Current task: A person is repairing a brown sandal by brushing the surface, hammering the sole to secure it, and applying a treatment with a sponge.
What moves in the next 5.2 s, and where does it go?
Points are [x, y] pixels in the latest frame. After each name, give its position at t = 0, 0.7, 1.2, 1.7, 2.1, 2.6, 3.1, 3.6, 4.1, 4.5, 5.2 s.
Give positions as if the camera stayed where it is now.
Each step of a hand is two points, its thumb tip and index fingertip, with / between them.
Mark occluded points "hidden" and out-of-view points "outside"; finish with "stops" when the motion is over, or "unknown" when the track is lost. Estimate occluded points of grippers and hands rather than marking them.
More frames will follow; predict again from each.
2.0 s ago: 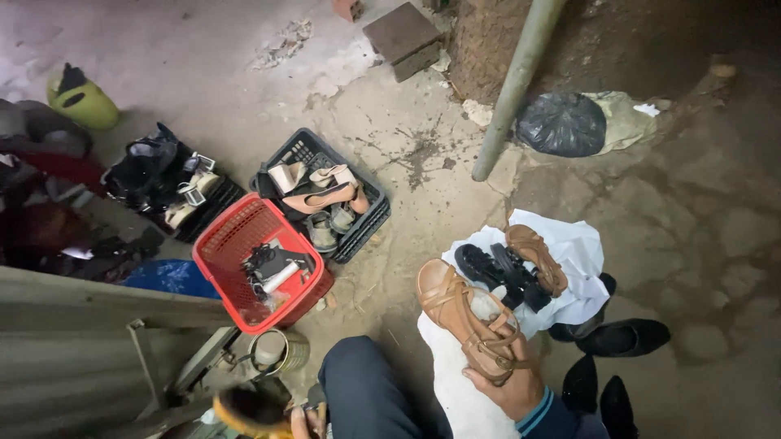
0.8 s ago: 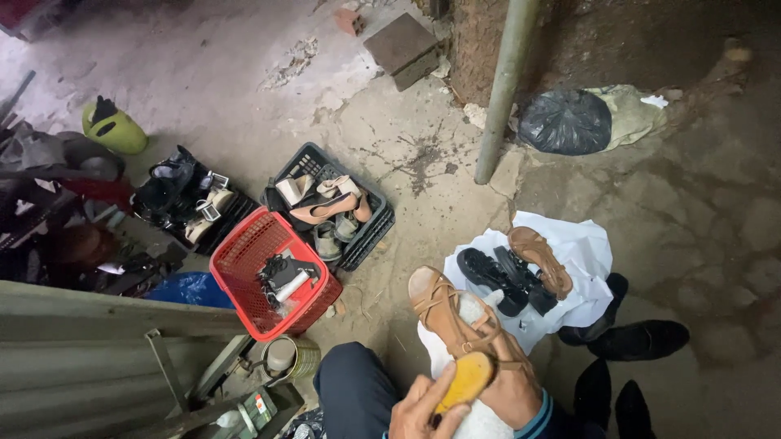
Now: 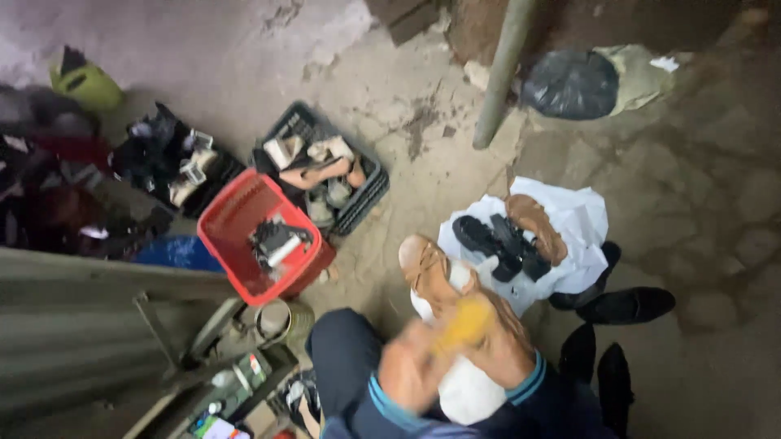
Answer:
brown strappy sandal: [444, 287] [454, 282] [468, 297] [483, 320] [484, 319] [481, 319] [482, 322] [478, 322] [476, 320] [470, 307] [433, 277]
yellow wooden shoe brush: [461, 327] [457, 330] [428, 308] [422, 293] [434, 304] [433, 296] [425, 286] [417, 285] [437, 286] [464, 325] [438, 313]
left hand: [457, 352]/[454, 321] [446, 345]/[435, 308] [423, 324]/[410, 290] [422, 315]/[411, 281] [417, 314]/[407, 281] [421, 309]/[410, 276] [421, 307]/[412, 274] [417, 306]/[411, 274] [438, 320]/[435, 288] [457, 343]/[455, 313] [432, 330]/[422, 297]
right hand: [450, 340]/[467, 292] [470, 344]/[489, 308] [478, 350]/[492, 310] [496, 369]/[507, 314] [498, 365]/[508, 317] [498, 371]/[517, 314] [500, 381]/[515, 325] [496, 382]/[511, 319] [493, 371]/[505, 321] [489, 376]/[502, 324] [443, 326]/[458, 281]

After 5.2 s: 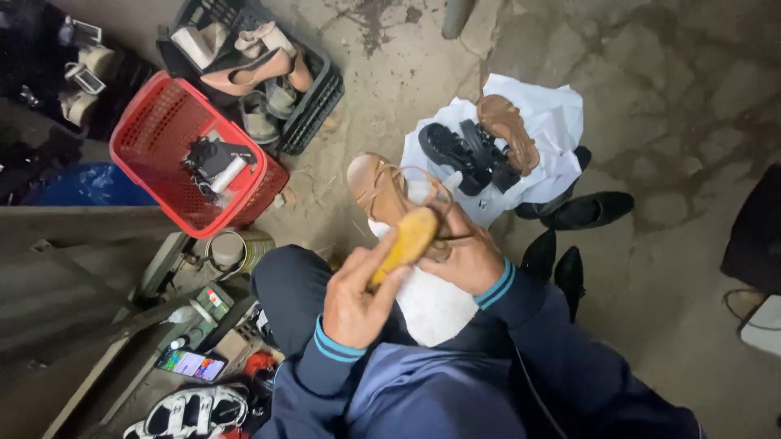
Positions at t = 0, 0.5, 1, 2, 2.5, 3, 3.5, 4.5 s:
brown strappy sandal: [400, 202] [399, 204] [398, 205] [421, 190] [423, 191] [434, 212] [445, 236] [464, 240]
yellow wooden shoe brush: [406, 245] [421, 252] [424, 257] [416, 258] [426, 266] [396, 228] [367, 219] [381, 223]
left hand: [400, 264]/[387, 228] [409, 271]/[398, 231] [412, 273]/[401, 230] [410, 275]/[389, 239] [416, 282]/[399, 247] [394, 250]/[373, 217] [375, 243]/[354, 212] [381, 248]/[369, 219]
right hand: [412, 256]/[429, 205] [410, 257]/[414, 215] [411, 258]/[429, 203] [455, 226]/[441, 204] [462, 216]/[439, 199] [471, 229]/[444, 223] [487, 255]/[467, 240] [502, 270]/[499, 222]

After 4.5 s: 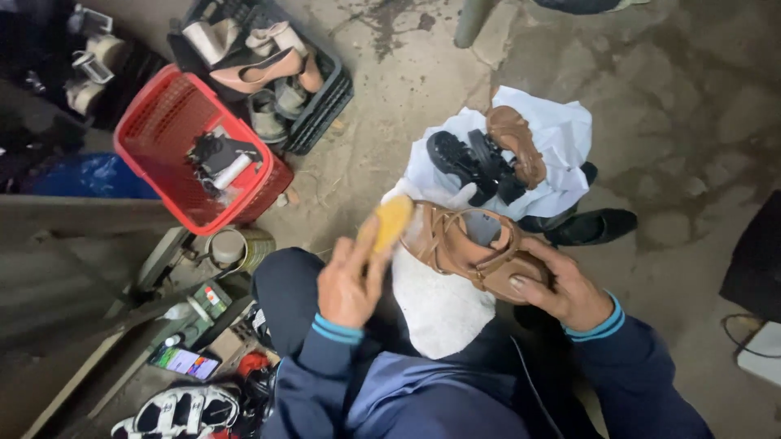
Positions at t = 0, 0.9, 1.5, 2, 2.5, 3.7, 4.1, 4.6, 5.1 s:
brown strappy sandal: [470, 250] [454, 298] [449, 291] [404, 244] [409, 242] [450, 273] [456, 261] [456, 257] [457, 236]
yellow wooden shoe brush: [387, 229] [376, 251] [396, 289] [418, 290] [426, 291] [368, 237] [376, 229] [364, 224] [399, 249]
left hand: [386, 254]/[375, 224] [383, 286]/[376, 244] [387, 318]/[383, 274] [411, 326]/[402, 281] [421, 328]/[415, 288] [376, 273]/[363, 234] [381, 265]/[368, 225] [370, 255]/[354, 216] [396, 267]/[386, 236]
right hand: [507, 283]/[506, 234] [467, 341]/[484, 278] [458, 334]/[475, 273] [427, 296]/[446, 247] [436, 298]/[457, 246] [464, 318]/[489, 261] [469, 307]/[498, 249] [474, 298]/[492, 245] [487, 270]/[471, 247]

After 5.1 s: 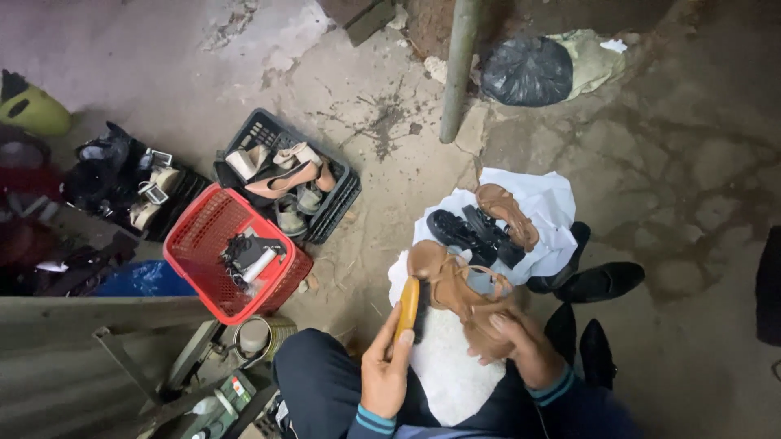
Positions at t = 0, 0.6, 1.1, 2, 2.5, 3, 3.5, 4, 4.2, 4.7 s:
brown strappy sandal: [461, 296] [426, 269] [429, 263] [434, 269] [435, 297] [440, 321] [459, 311] [461, 308] [464, 302] [457, 301]
yellow wooden shoe brush: [410, 312] [419, 332] [420, 317] [393, 333] [414, 341] [379, 314] [398, 290] [381, 269] [404, 295] [412, 307]
left hand: [408, 328]/[397, 302] [415, 352]/[400, 316] [427, 350]/[404, 316] [390, 356]/[363, 326] [420, 377]/[404, 337] [392, 343]/[374, 312] [403, 318]/[390, 288] [395, 298]/[383, 272] [401, 315]/[387, 283] [415, 330]/[401, 300]
right hand: [492, 325]/[476, 305] [451, 295]/[433, 294] [439, 280]/[424, 277] [430, 282]/[407, 276] [458, 317]/[434, 319] [468, 342]/[450, 343] [463, 367]/[456, 320] [480, 356]/[475, 319] [483, 339]/[481, 305] [470, 355]/[470, 308]

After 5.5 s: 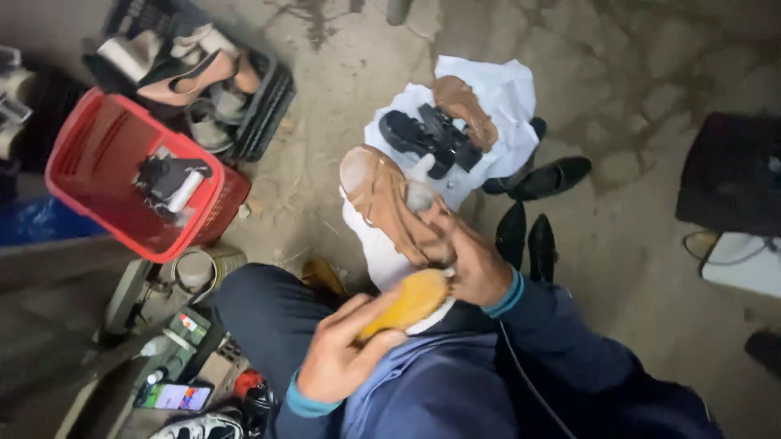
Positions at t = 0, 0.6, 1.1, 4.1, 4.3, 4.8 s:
brown strappy sandal: [393, 207] [459, 93] [454, 110] [450, 120] stops
yellow wooden shoe brush: [403, 306] [203, 333] [186, 338] [231, 353] [234, 344] [220, 349]
pink pointed high-heel pump: [188, 80] [188, 80] [188, 80] [188, 64] [227, 132] [256, 277]
left hand: [391, 328]/[388, 290] [212, 353]/[209, 334] [218, 359]/[187, 352] [242, 361]/[216, 357] [247, 353]/[217, 347] [236, 362]/[206, 350]
right hand: [419, 280]/[425, 227] [455, 133]/[464, 102] [454, 160]/[478, 123] [275, 64]/[267, 42] [320, 133]/[333, 119] [386, 250]/[405, 235]

